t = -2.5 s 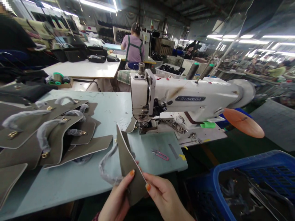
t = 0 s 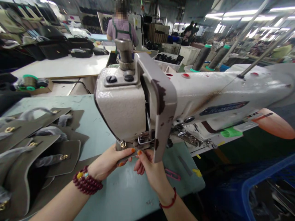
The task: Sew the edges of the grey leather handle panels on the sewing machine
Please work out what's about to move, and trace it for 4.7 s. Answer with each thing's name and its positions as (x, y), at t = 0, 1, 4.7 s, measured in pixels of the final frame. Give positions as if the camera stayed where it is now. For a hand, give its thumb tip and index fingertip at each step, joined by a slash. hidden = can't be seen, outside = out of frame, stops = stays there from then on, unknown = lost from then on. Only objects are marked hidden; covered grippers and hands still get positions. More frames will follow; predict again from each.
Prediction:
grey leather panel with plastic-wrapped handle: (127, 146) (121, 143) (118, 154)
left hand: (135, 150)/(133, 153) (132, 145)/(130, 149) (127, 192)/(124, 174)
right hand: (140, 149)/(135, 160) (136, 148)/(128, 161) (149, 157)/(148, 157)

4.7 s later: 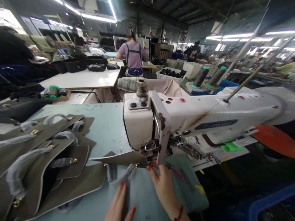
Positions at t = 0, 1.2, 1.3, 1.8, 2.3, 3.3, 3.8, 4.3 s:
grey leather panel with plastic-wrapped handle: (122, 161) (95, 173) (95, 173) (97, 173) (104, 170) (102, 172) (103, 166) (108, 162)
left hand: (128, 203)/(126, 183) (133, 164)/(137, 155) (132, 165)/(137, 156) (137, 165)/(135, 155) (136, 165)/(135, 156) (138, 162)/(137, 156) unknown
right hand: (151, 167)/(150, 166) (144, 160)/(136, 163) (144, 160)/(137, 163) (144, 158)/(139, 169) (150, 166)/(140, 172) (144, 168)/(137, 173) (143, 160)/(138, 167) (143, 152)/(138, 166)

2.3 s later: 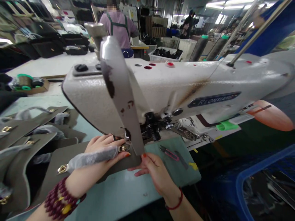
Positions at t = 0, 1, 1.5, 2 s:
grey leather panel with plastic-wrapped handle: (90, 161) (88, 163) (90, 156) (95, 152)
right hand: (143, 152)/(133, 158) (136, 154)/(129, 159) (135, 146)/(131, 153) (134, 139)/(131, 152)

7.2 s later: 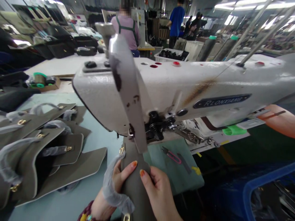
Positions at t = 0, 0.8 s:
grey leather panel with plastic-wrapped handle: (135, 181) (131, 169)
left hand: (137, 161)/(135, 160) (133, 141)/(133, 137)
right hand: (142, 170)/(141, 182) (138, 149)/(139, 161)

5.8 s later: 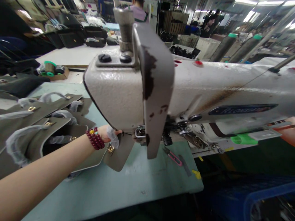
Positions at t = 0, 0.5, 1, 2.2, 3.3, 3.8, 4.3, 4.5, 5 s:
grey leather panel with plastic-wrapped handle: hidden hidden (131, 159) (129, 153) (130, 145) (134, 154) (133, 150) stops

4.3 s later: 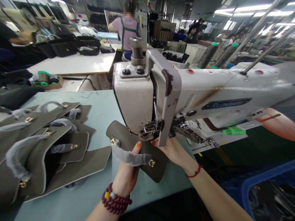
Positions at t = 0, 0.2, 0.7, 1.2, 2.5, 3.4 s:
grey leather panel with plastic-wrapped handle: (137, 150) (137, 150) (138, 150) (139, 151) (128, 147) (129, 151)
right hand: (153, 142)/(154, 149) (149, 144)/(151, 151) (150, 144)/(152, 150) (149, 142)/(148, 146) (143, 149)/(142, 158) (147, 155)/(145, 168)

